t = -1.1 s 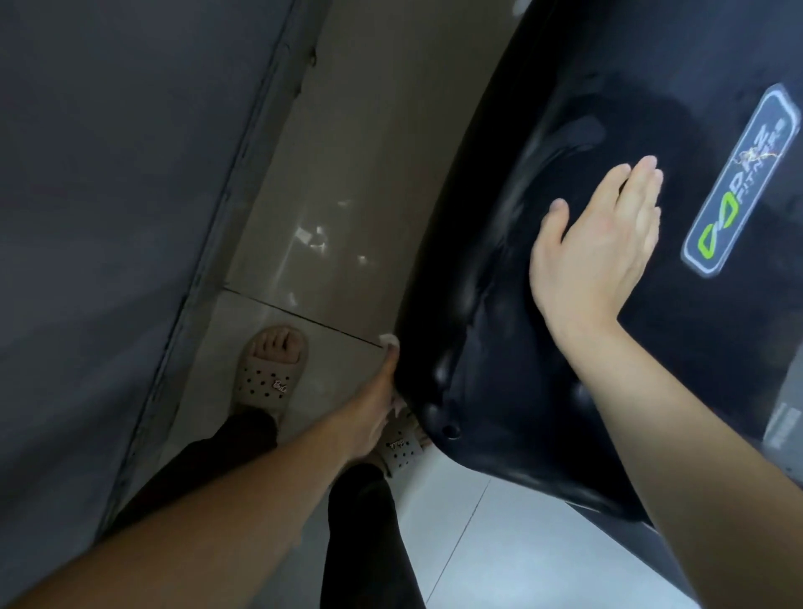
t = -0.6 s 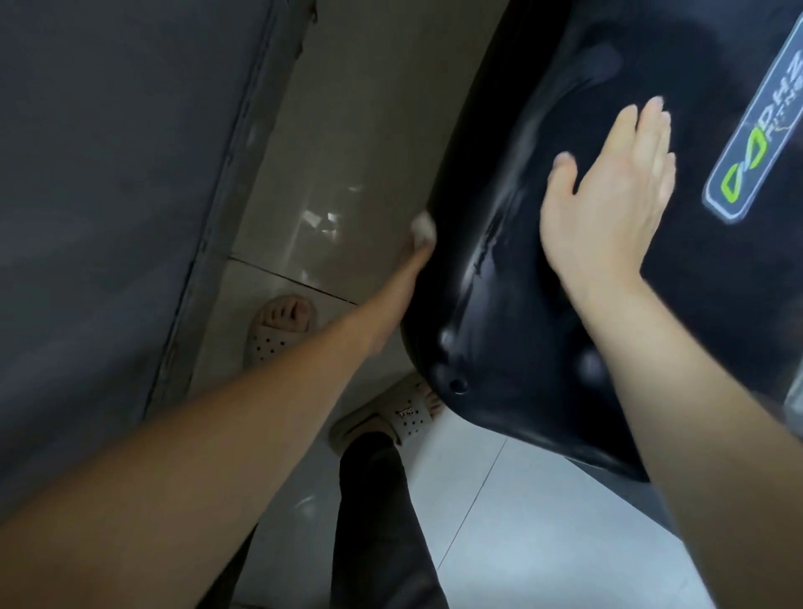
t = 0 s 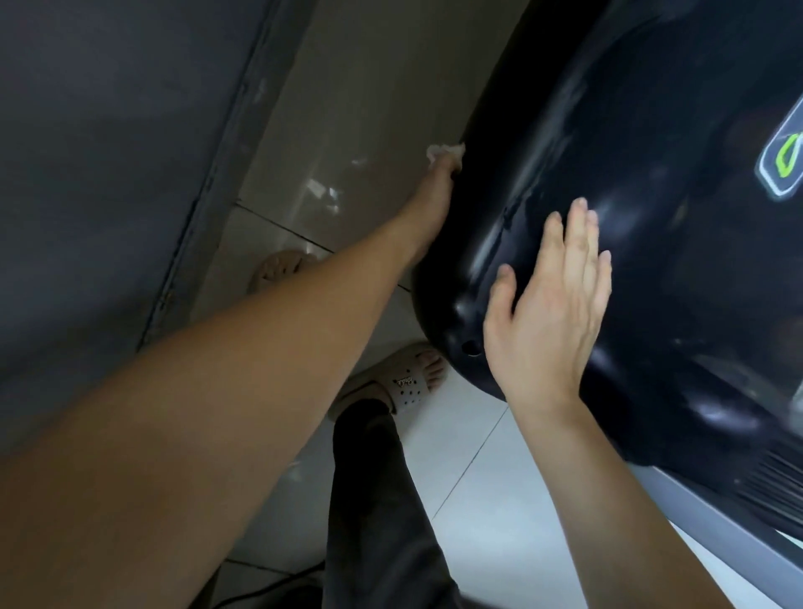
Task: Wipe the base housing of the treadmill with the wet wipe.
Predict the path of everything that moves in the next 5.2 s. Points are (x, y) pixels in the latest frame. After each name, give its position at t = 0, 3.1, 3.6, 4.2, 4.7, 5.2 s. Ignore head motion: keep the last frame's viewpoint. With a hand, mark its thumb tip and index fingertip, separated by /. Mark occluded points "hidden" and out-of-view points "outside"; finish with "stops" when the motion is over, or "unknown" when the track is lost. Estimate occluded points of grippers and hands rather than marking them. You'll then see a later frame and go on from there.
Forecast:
white wet wipe: (445, 153) hidden hidden (532, 404) (521, 395) (594, 440)
left hand: (466, 164)/(470, 186) (546, 259)/(487, 215) (544, 268)/(514, 256) (543, 254)/(507, 256) (542, 245)/(491, 246) (475, 208)/(424, 198)

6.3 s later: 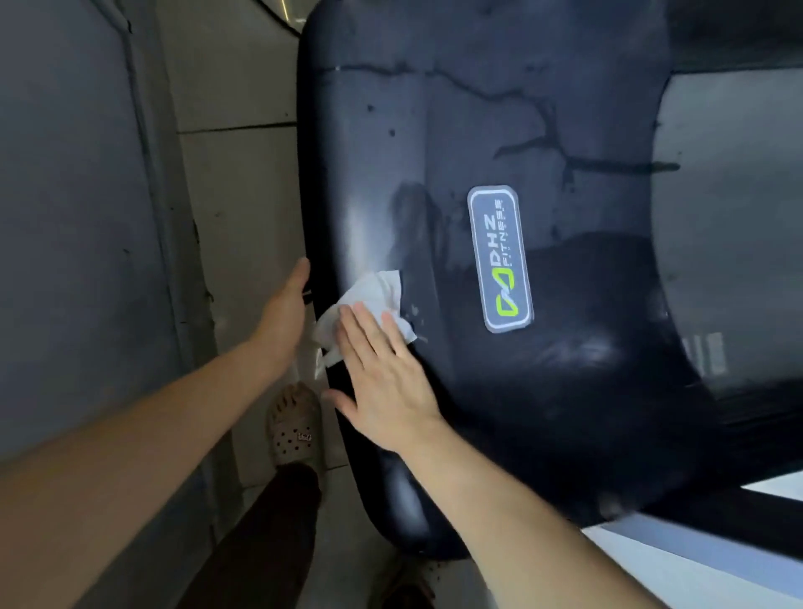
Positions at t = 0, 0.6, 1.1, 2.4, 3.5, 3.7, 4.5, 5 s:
white wet wipe: (364, 309) (641, 275) (397, 271) (351, 287) outside (440, 109) (461, 31) (477, 198)
left hand: (307, 260)/(315, 268) (334, 256)/(328, 265) (304, 233)/(327, 271) (284, 171)/(315, 226) (312, 110)/(318, 157) (312, 123)/(315, 153) (348, 51)/(305, 7) (387, 27)/outside
right hand: (329, 382)/(348, 317) (584, 265)/(631, 266) (384, 349)/(383, 274) (375, 350)/(340, 294) (398, 15)/outside (390, 171)/(430, 116) (395, 61)/(456, 42) (408, 170)/(472, 196)

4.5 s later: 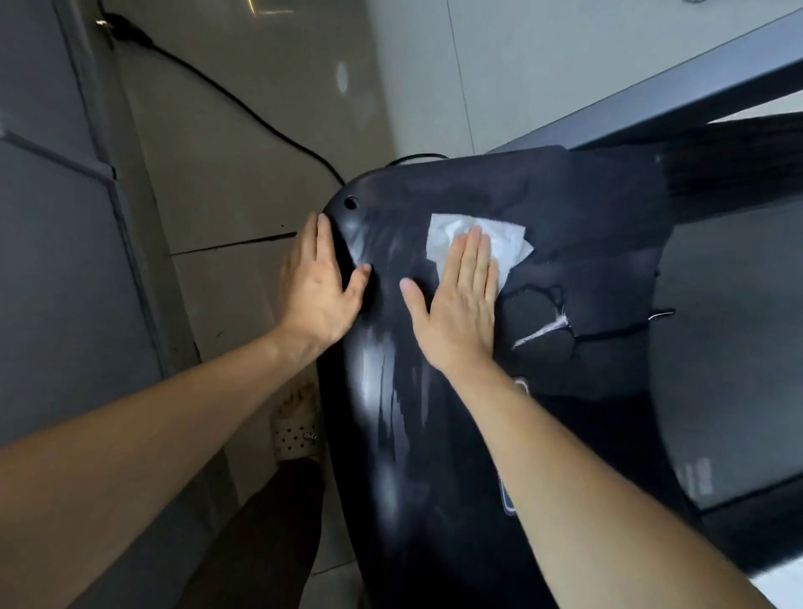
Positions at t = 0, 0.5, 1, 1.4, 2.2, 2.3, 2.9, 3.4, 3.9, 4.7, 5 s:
white wet wipe: (476, 246) (494, 404) (519, 236) (529, 286) (547, 363) (551, 426) (520, 325) (538, 386) (560, 322) (646, 347) (654, 244)
left hand: (363, 264)/(315, 216) (405, 260)/(326, 202) (352, 201)/(332, 203) (447, 168)/(420, 159) (484, 195)/(422, 193) (494, 197)/(415, 187) (549, 270)/(559, 277) (488, 426)/(545, 402) (502, 334)/(564, 345) (608, 379)/(652, 361) (620, 300)/(658, 256)
right hand: (412, 280)/(469, 244) (429, 386)/(487, 387) (448, 217)/(511, 222) (469, 289)/(528, 288) (492, 350)/(542, 360) (506, 393)/(541, 421) (493, 308)/(516, 316) (456, 449)/(476, 447) (468, 426)/(489, 441) (517, 405)/(529, 433) (525, 403)/(532, 430)

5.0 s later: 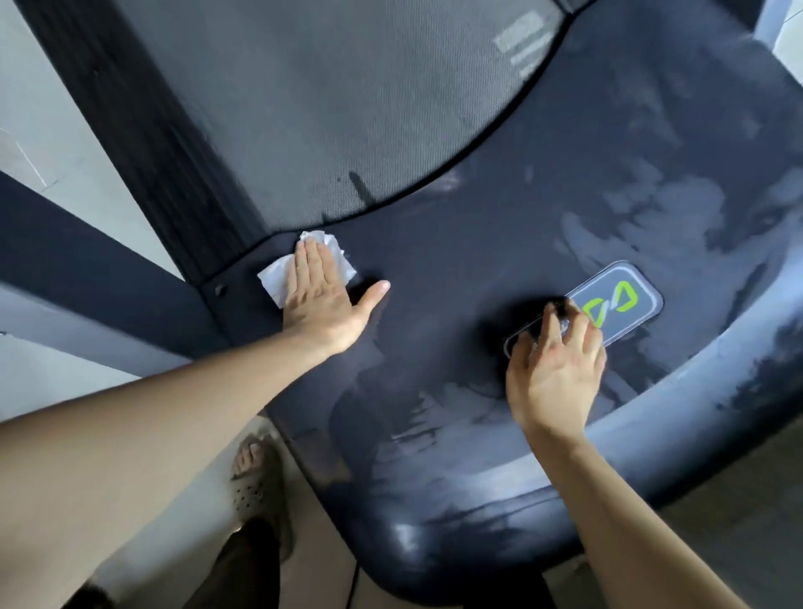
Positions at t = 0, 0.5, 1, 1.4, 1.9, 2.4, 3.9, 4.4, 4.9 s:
white wet wipe: (307, 267) (390, 238) (408, 211) (338, 329) (373, 371) (399, 417) (334, 413) (274, 284) (273, 294)
left hand: (379, 279)/(313, 242) (449, 277)/(404, 217) (482, 243)/(425, 185) (391, 386)/(363, 315) (409, 451)/(397, 356) (430, 504)/(423, 399) (354, 475)/(359, 405) (340, 308)/(288, 256) (334, 314)/(275, 272)
right hand: (532, 339)/(557, 310) (535, 343)/(563, 309) (524, 340)/(562, 309) (522, 340)/(564, 309) (510, 339)/(561, 312) (506, 347)/(547, 317) (421, 461)/(464, 433) (405, 450)/(463, 423) (415, 442)/(461, 419)

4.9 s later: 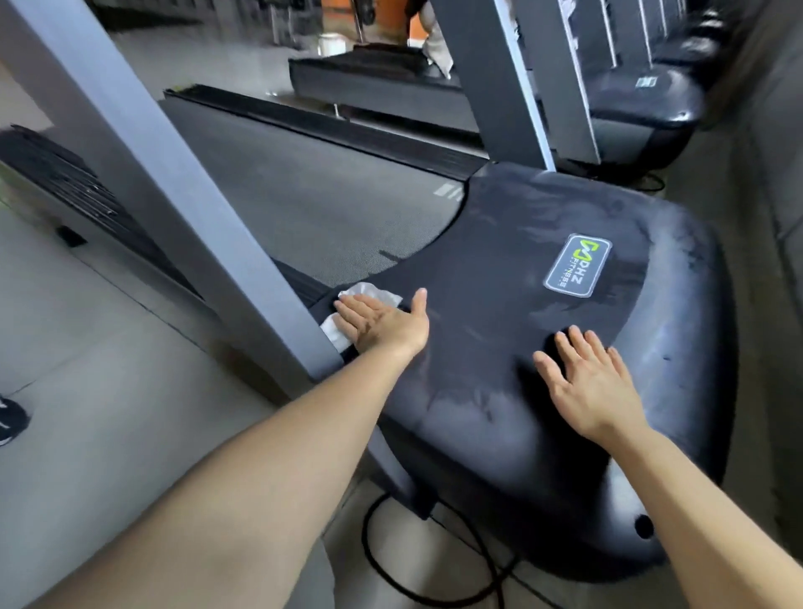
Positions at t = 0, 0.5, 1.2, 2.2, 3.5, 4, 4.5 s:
white wet wipe: (359, 313) (344, 302) (411, 390) (603, 515) (681, 471) (683, 502) (708, 503)
left hand: (423, 295)/(355, 300) (400, 294)/(334, 304) (473, 440)/(427, 367) outside/(635, 499) (703, 581)/(722, 476) outside/(718, 526) (673, 550)/(723, 489)
right hand: (542, 355)/(560, 338) (544, 358)/(563, 347) (649, 409)/(671, 393) (758, 491)/(724, 466) outside/(748, 480) outside/(792, 526) (733, 516)/(709, 470)

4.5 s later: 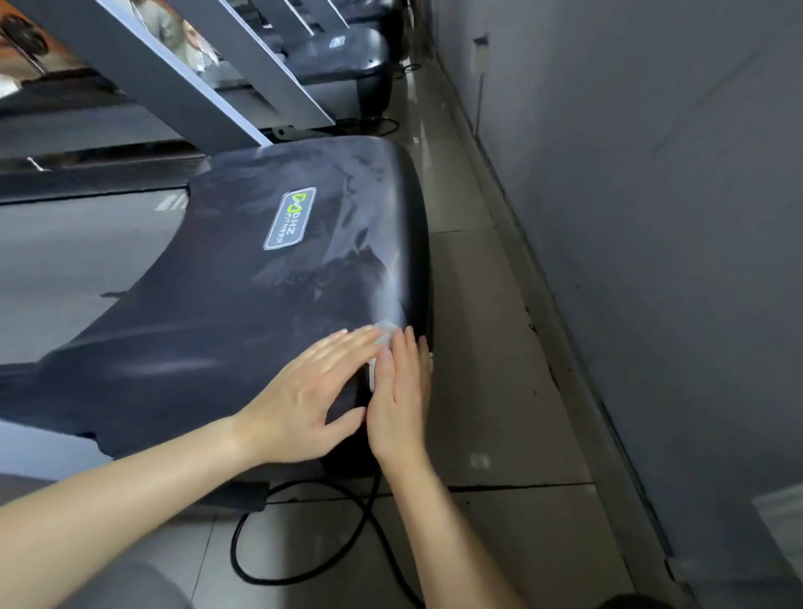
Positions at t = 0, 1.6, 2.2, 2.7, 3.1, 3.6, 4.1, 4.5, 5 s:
white wet wipe: (391, 348) (438, 306) hidden hidden hidden hidden hidden hidden hidden
left hand: (370, 396)/(379, 333) (370, 391)/(364, 346) (401, 264)/(379, 266) (398, 263)/(377, 267) (396, 263)/(375, 268) (398, 261)/(378, 266) (391, 286)/(379, 281) (343, 364)/(334, 340) (341, 363)/(333, 340)
right hand: (390, 347)/(397, 324) (440, 276)/(418, 289) (437, 225)/(410, 244) (438, 279)/(416, 288) (441, 289)/(426, 302) (451, 349)/(433, 346) (435, 359)/(422, 357) (428, 394)/(424, 381) unknown

